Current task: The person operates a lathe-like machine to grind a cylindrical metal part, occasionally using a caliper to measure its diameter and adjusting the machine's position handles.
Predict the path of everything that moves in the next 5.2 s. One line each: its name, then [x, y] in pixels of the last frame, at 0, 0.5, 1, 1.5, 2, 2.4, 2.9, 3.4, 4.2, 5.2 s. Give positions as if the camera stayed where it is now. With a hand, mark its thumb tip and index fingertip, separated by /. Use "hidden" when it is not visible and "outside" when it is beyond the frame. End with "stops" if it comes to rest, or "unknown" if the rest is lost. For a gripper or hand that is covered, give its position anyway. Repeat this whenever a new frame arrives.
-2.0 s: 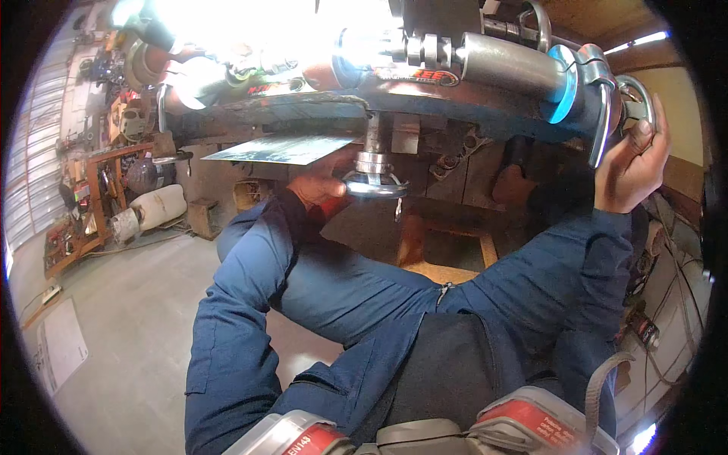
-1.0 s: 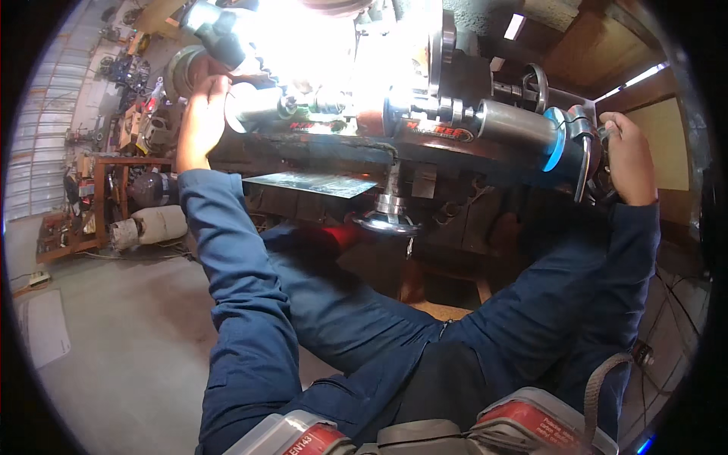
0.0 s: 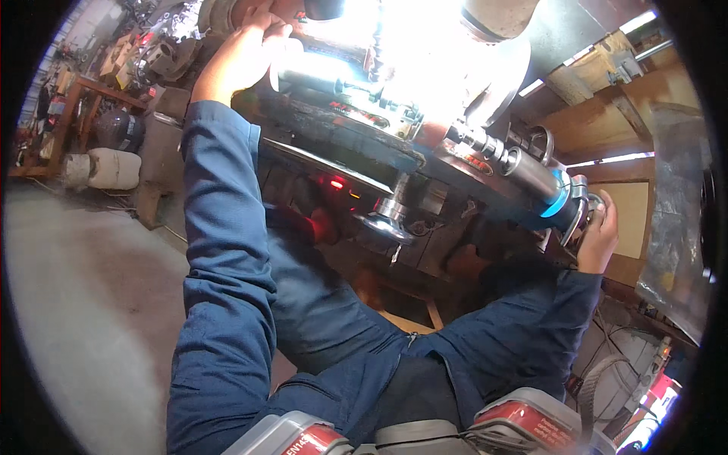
left hand: [285, 29]/[279, 17] [291, 28]/[280, 8] [291, 41]/[275, 26] [277, 29]/[263, 27] [281, 28]/[268, 28] [282, 31]/[276, 27] [273, 36]/[267, 30] [273, 36]/[268, 31] [264, 36]/[258, 32] [265, 35]/[260, 31]
right hand: [601, 204]/[602, 194] [585, 181]/[581, 196] [590, 179]/[580, 187] [600, 222]/[610, 211] [596, 186]/[586, 181] [602, 215]/[602, 203] [602, 217]/[604, 205] [596, 188]/[591, 184] [602, 215]/[611, 204] [595, 225]/[606, 212]

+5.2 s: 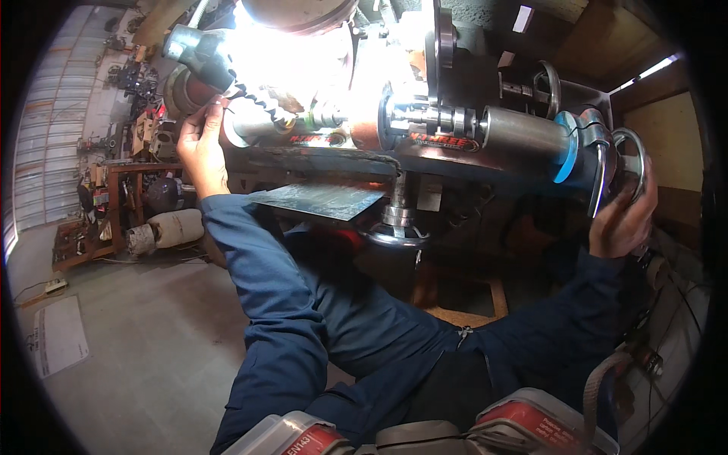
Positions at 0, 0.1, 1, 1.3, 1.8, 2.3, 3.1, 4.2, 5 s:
right hand: [635, 176]/[647, 153] [639, 158]/[643, 136] [603, 136]/[606, 138] [597, 133]/[605, 141] [629, 130]/[626, 115] [640, 152]/[641, 131] [640, 149]/[639, 128] [625, 192]/[645, 182] [635, 131]/[631, 118]

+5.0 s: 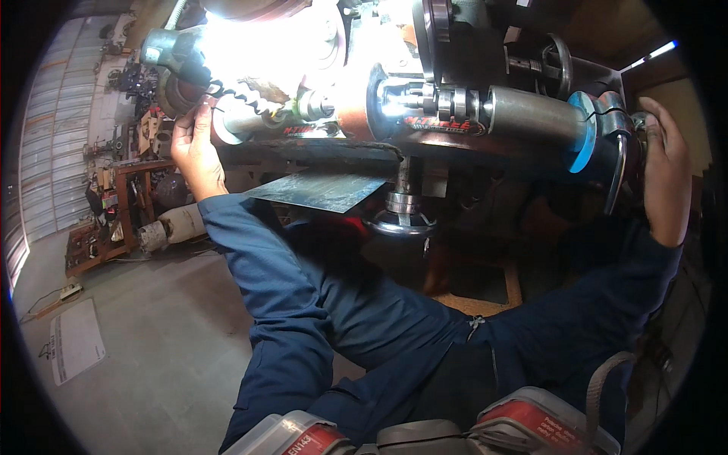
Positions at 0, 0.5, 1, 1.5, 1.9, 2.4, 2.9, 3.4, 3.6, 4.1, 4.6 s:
right hand: [654, 114]/[649, 100] [630, 102]/[640, 118] [631, 110]/[626, 121] [661, 147]/[653, 120] [655, 178]/[662, 158] [625, 174]/[663, 183] [648, 187]/[668, 168] [655, 134]/[656, 114] [656, 171]/[672, 144] [637, 93]/[624, 95] [661, 123]/[653, 100]

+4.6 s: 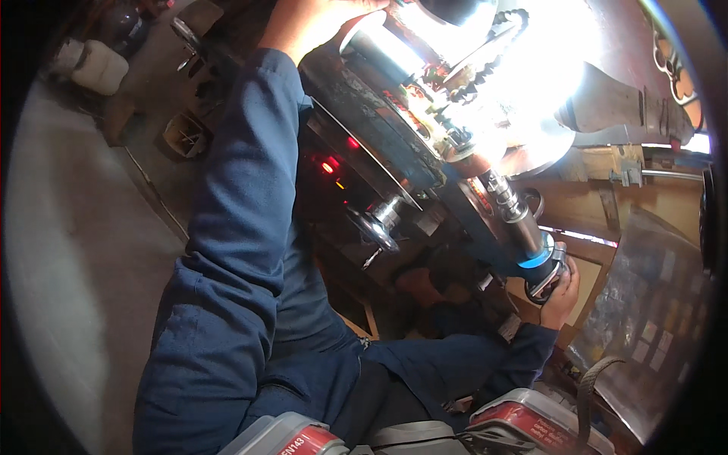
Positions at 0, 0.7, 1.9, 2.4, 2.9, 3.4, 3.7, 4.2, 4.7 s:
chrome spoked handwheel: [547, 279] [551, 281] [556, 289] [556, 289] [550, 286] [546, 283] [543, 280] [532, 282] [528, 286]
right hand: [567, 271]/[568, 259] [567, 285]/[573, 276] [553, 292]/[568, 298] [541, 288]/[560, 295] [524, 286]/[545, 297] [532, 296]/[541, 284] [523, 283]/[530, 271] [496, 278]/[503, 270] [492, 281]/[501, 275]

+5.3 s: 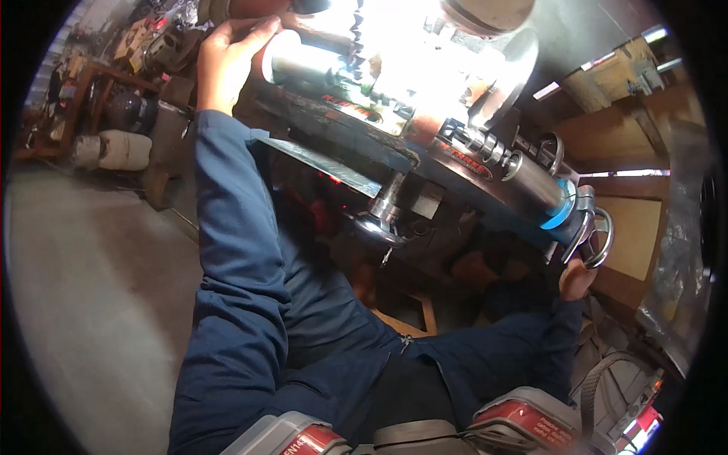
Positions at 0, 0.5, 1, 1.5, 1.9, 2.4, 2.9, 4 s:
chrome spoked handwheel: [593, 238] [589, 240] [600, 244] [589, 245] [593, 243] [600, 237] [607, 245] [584, 240]
left hand: [270, 25]/[266, 22] [271, 21]/[260, 26] [271, 24]/[258, 29] [277, 22]/[255, 28] [278, 18]/[251, 25] [268, 22]/[247, 30] [274, 23]/[260, 26] [237, 51]/[252, 30]
right hand: [576, 250]/[582, 238] [613, 213]/[609, 202] [601, 198]/[597, 212] [539, 199]/[537, 217] [600, 198]/[593, 211] [608, 251]/[601, 243] [589, 248]/[589, 240] [542, 315]/[573, 306]

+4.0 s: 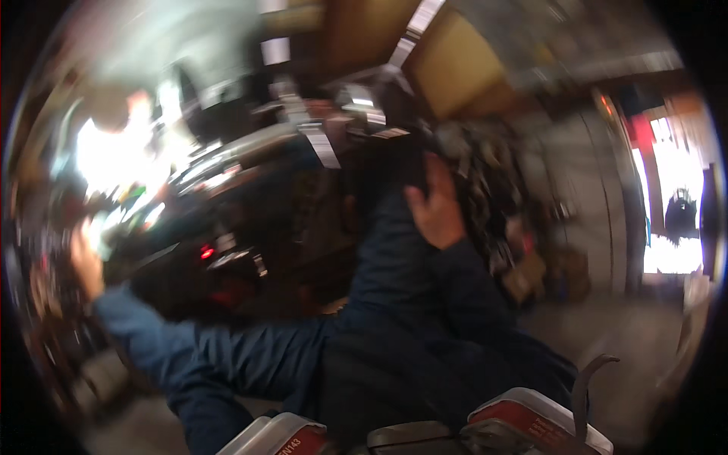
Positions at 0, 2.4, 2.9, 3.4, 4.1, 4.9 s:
metal vernier caliper: hidden [527, 306] [531, 279] [605, 258] [526, 215] [415, 85]
right hand: [410, 189]/[431, 156] [528, 274]/[533, 274] [521, 288]/[530, 290] [596, 253]/[593, 252] [529, 223]/[519, 218] [402, 98]/[410, 96]

